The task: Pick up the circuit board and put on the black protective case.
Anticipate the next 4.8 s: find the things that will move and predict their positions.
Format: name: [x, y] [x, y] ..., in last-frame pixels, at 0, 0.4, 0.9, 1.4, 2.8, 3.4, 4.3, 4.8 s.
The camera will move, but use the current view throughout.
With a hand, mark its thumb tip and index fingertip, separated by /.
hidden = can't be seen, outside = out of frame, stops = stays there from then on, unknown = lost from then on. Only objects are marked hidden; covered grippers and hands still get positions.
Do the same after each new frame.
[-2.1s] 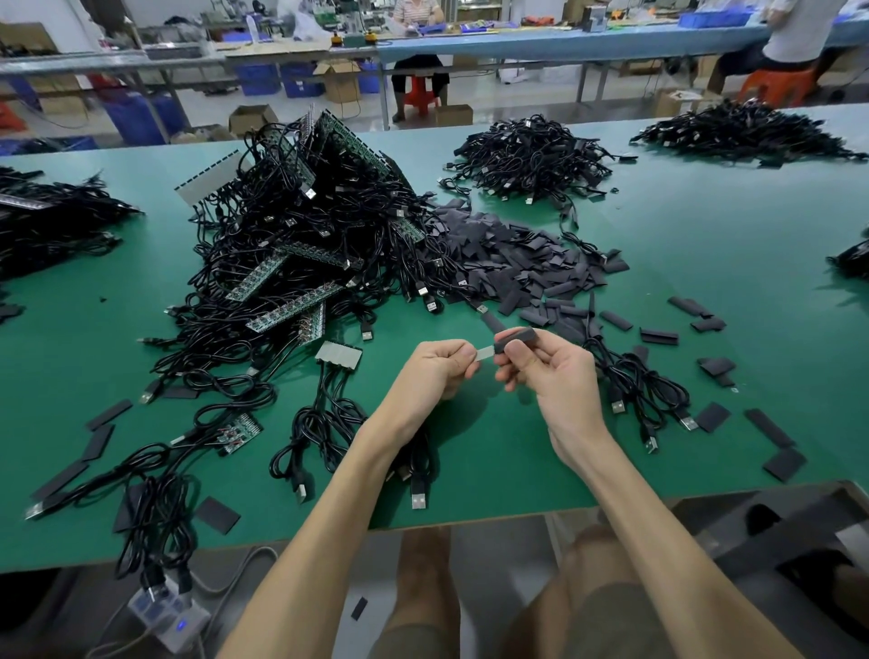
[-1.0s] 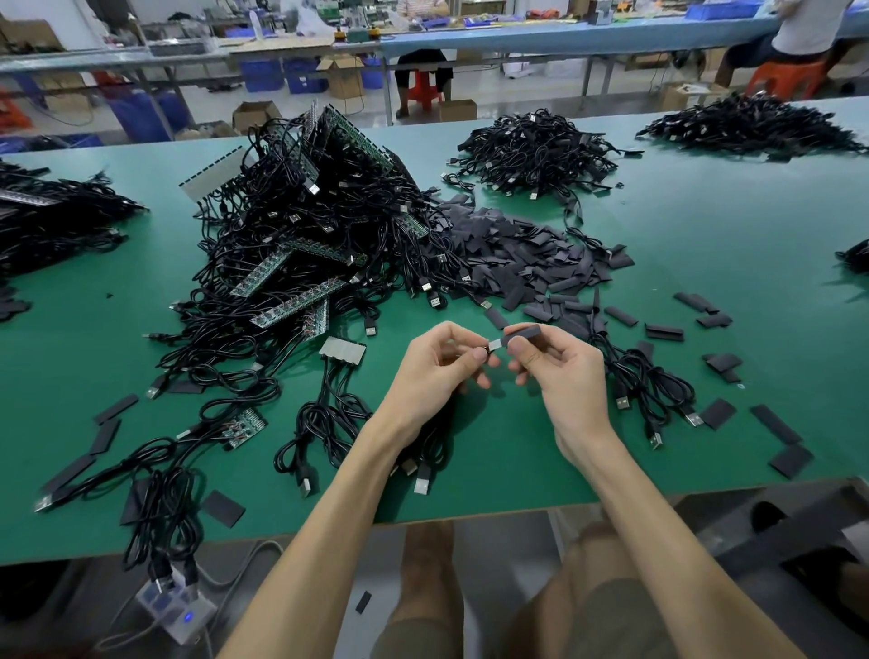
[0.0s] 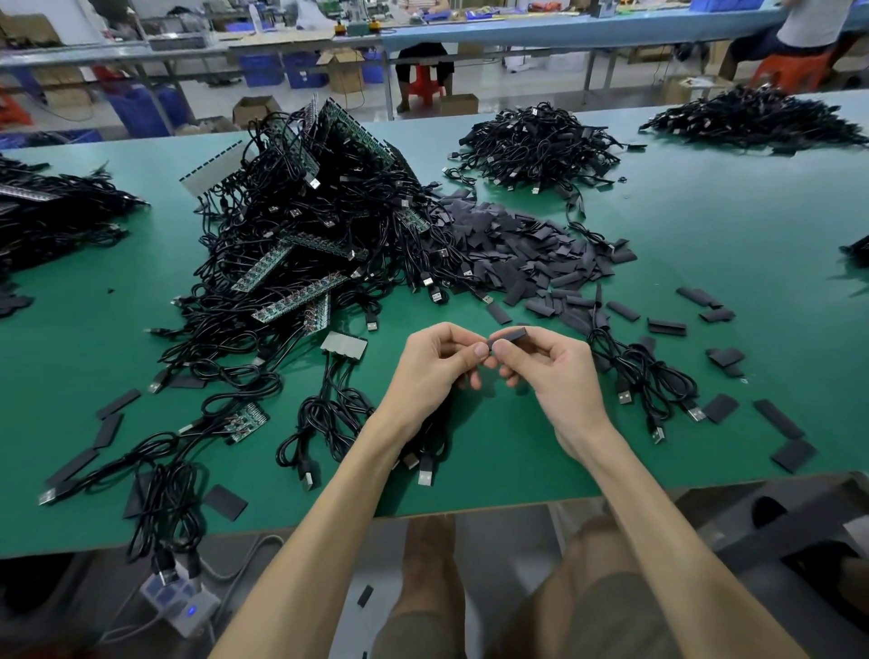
black USB cable with small circuit board: [487, 347] [486, 348] [491, 349] [494, 396] hidden hidden hidden hidden
black protective sleeve: [511, 337] [508, 338] [507, 339] [535, 310] hidden hidden hidden hidden
circuit board panel with cables: [344, 345] [344, 345] [344, 345] [344, 345] [331, 335] [464, 363] [477, 343] [472, 346]
left hand: [483, 349]/[482, 352] [484, 353]/[478, 353] [492, 353]/[481, 350] [509, 360]/[505, 371] [352, 343]/[342, 334] [471, 360]/[457, 338] [482, 350]/[470, 338] [483, 350]/[467, 343]
right hand: [496, 346]/[492, 342] [495, 351]/[490, 344] [513, 333]/[492, 340] [554, 317]/[521, 329] [508, 344]/[493, 343] [486, 352]/[483, 338] [490, 354]/[502, 361] [490, 352]/[501, 361]

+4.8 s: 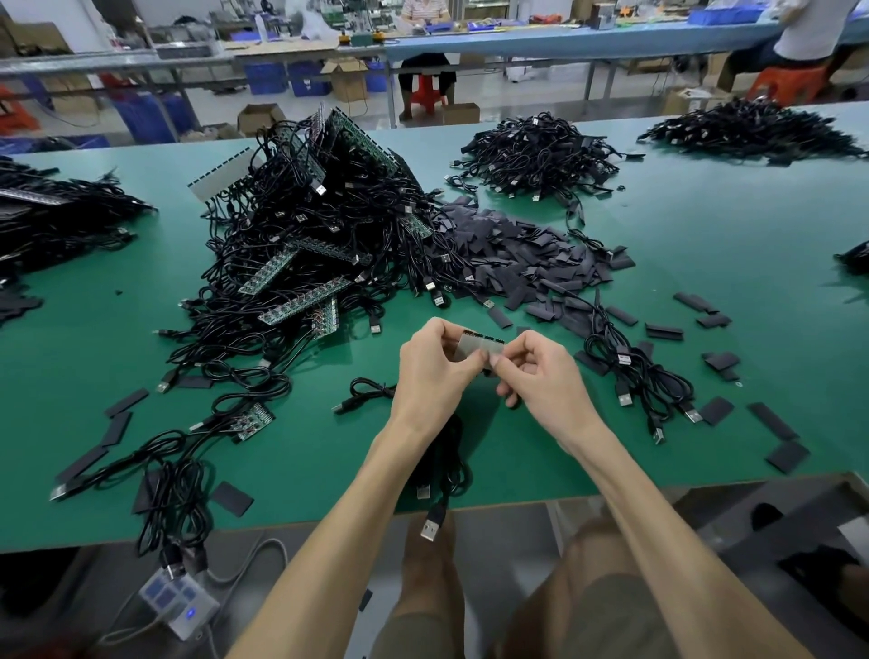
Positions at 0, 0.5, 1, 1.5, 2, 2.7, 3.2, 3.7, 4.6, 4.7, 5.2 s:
circuit board panel with cables: [475, 347] [416, 332] [397, 333] [370, 344] stops
black USB cable with small circuit board: hidden [524, 337] [563, 326] [544, 322] [497, 372] [468, 345] [464, 347] [466, 343] [472, 347] [475, 345] [476, 353]
black protective sleeve: hidden hidden hidden hidden hidden [519, 349] [494, 351] [505, 353] stops
black protective sleeve: hidden hidden [533, 343] [533, 343] [529, 348] [523, 353] [493, 386] stops
left hand: [484, 352]/[469, 345] [417, 339]/[419, 326] [376, 365]/[393, 324] [482, 339]/[473, 305] [496, 329]/[503, 355] [470, 341]/[477, 364] [483, 347]/[473, 368] [463, 334]/[476, 363] [473, 344]/[467, 355] [472, 343]/[467, 358] [465, 340]/[468, 361]
right hand: [491, 355]/[502, 364] [522, 333]/[520, 342] [615, 326]/[607, 329] [576, 317]/[562, 321] [500, 349]/[500, 336] [521, 355]/[529, 331] [493, 352]/[491, 344] [495, 355]/[496, 346] [507, 355]/[499, 343] stops

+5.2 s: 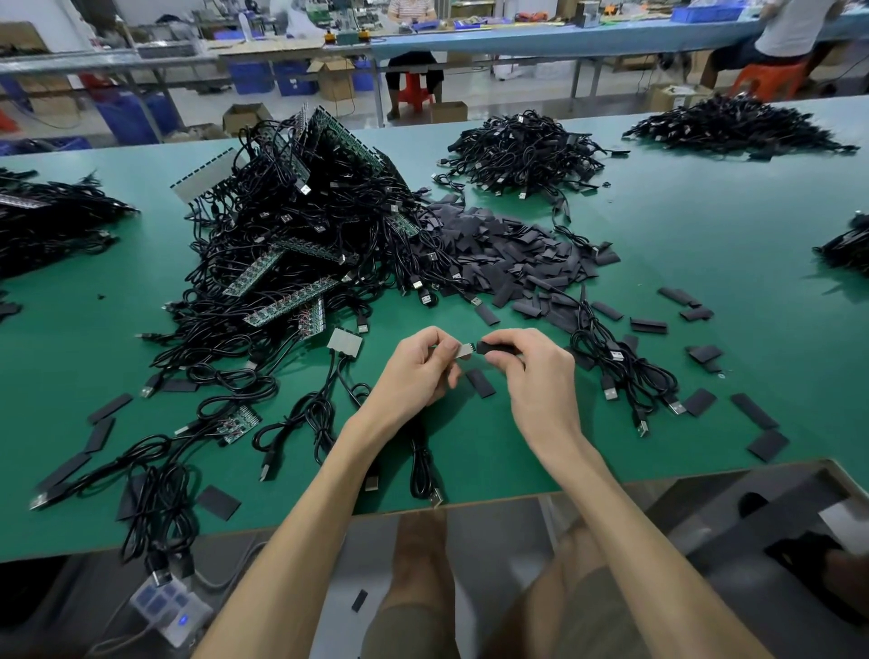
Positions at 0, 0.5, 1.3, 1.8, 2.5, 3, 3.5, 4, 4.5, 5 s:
left hand: [452, 338]/[455, 359] [450, 339]/[454, 360] [452, 343]/[456, 365] [467, 349]/[467, 347] [456, 352]/[456, 355] [463, 355]/[463, 356] [456, 365]/[458, 360] [456, 359]/[460, 359] [462, 347]/[462, 362] [466, 350]/[464, 363]
right hand: [496, 355]/[486, 341] [497, 355]/[485, 343] [484, 364]/[475, 350] [497, 353]/[489, 343] [492, 362]/[483, 347] [488, 361]/[481, 347] [480, 368]/[471, 355] [483, 359]/[473, 362] [484, 348]/[485, 334] [482, 349]/[479, 339]

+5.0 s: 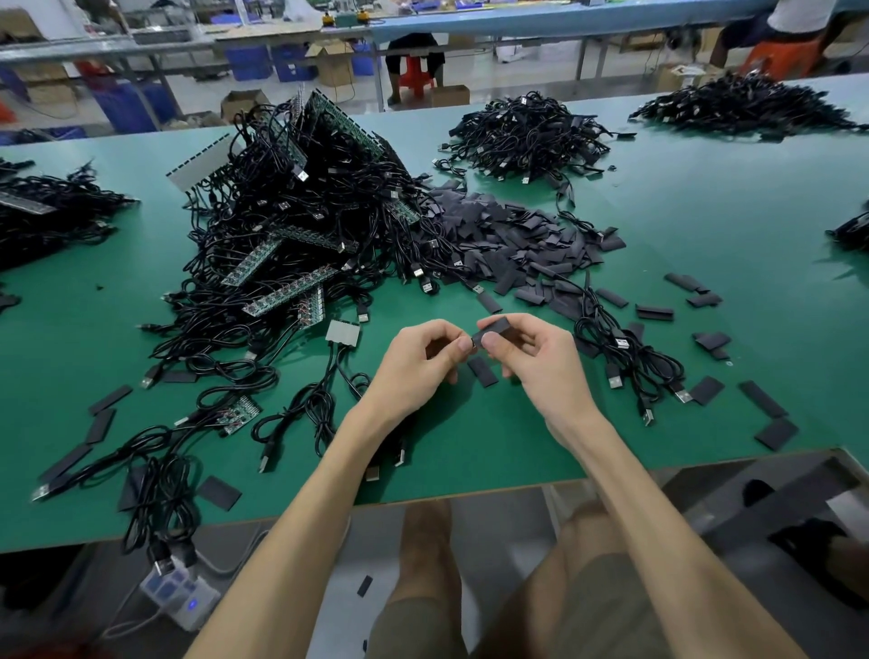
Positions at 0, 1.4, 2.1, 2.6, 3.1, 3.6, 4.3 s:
black protective sleeve: [493, 329] [492, 347] [494, 349] [496, 346] [494, 349] stops
right hand: [484, 337]/[481, 327] [472, 357]/[473, 339] [475, 360]/[476, 344] [478, 353]/[481, 340] [474, 358]/[478, 344] stops

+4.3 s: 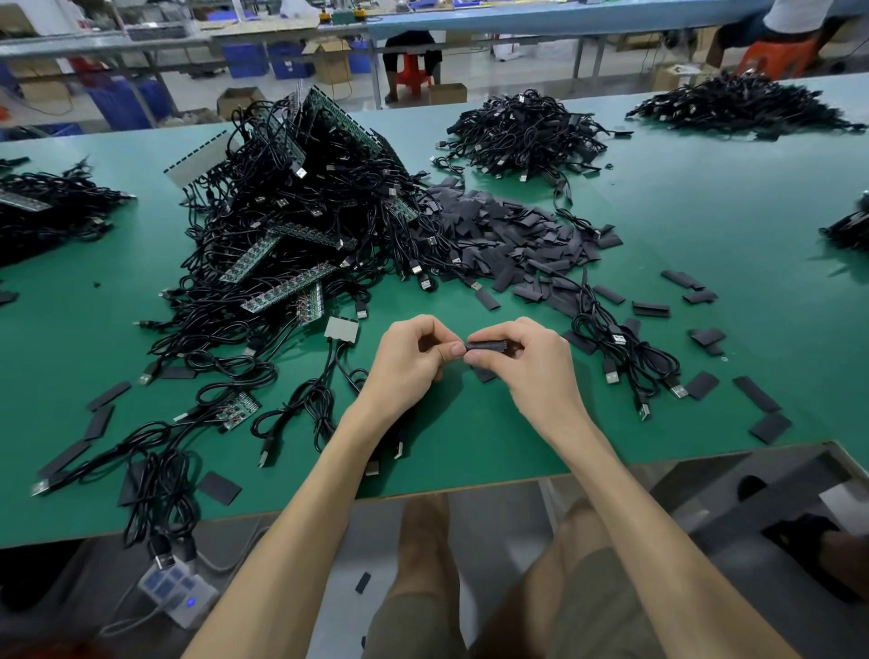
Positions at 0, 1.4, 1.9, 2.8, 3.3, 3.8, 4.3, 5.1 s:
left hand: [459, 346]/[453, 352] [453, 345]/[451, 351] [451, 345]/[449, 352] [470, 337]/[468, 327] [474, 342]/[478, 315] [464, 340]/[477, 337] [464, 340]/[482, 334] [465, 343]/[487, 332]
right hand: [468, 356]/[472, 339] [472, 346]/[477, 337] [476, 339]/[482, 330] [494, 323]/[487, 327] [489, 326]/[475, 342] stops

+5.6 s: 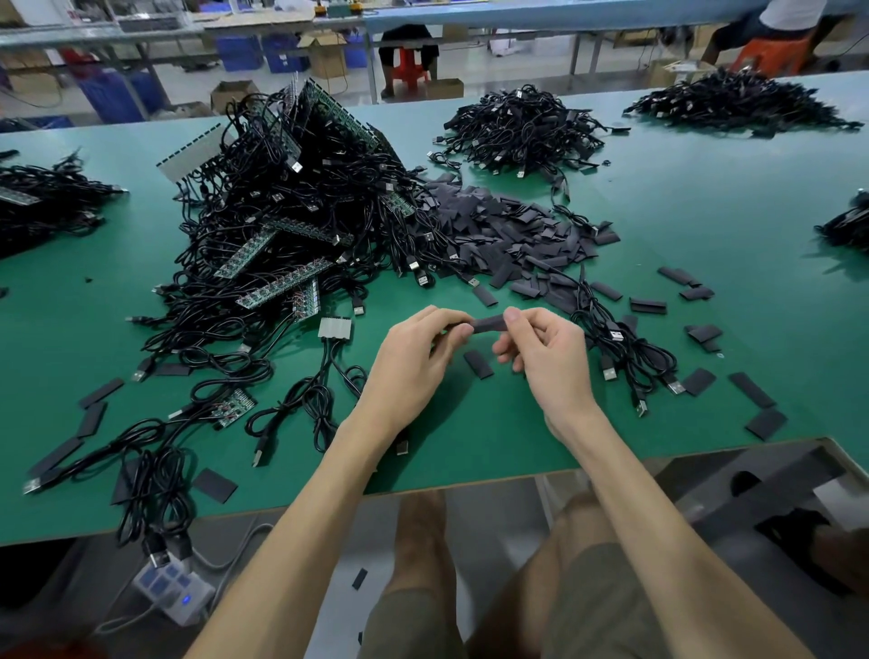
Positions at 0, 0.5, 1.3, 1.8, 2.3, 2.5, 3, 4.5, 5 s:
circuit board panel with cables: [334, 327] [334, 327] [334, 327] [334, 327] [340, 321] [365, 330] [475, 328] [470, 332] [412, 302]
black USB cable with small circuit board: [459, 329] [451, 368] [481, 353] [605, 332] stops
black protective sleeve: [489, 323] [478, 286] [505, 276] [631, 298] stops
left hand: [468, 327]/[471, 324] [451, 317]/[459, 321] [466, 331]/[469, 330] [557, 271]/[557, 274] [365, 325]/[352, 313] [369, 331]/[358, 319] [453, 329]/[461, 328] [470, 341]/[458, 346] [412, 308]/[407, 312]
right hand: [509, 312]/[497, 332] [475, 327]/[467, 344] [496, 312]/[481, 334] [496, 320]/[482, 342] [494, 320]/[480, 333] [492, 322]/[479, 335] [481, 336]/[487, 323] [482, 339]/[492, 349] [499, 321]/[503, 330]

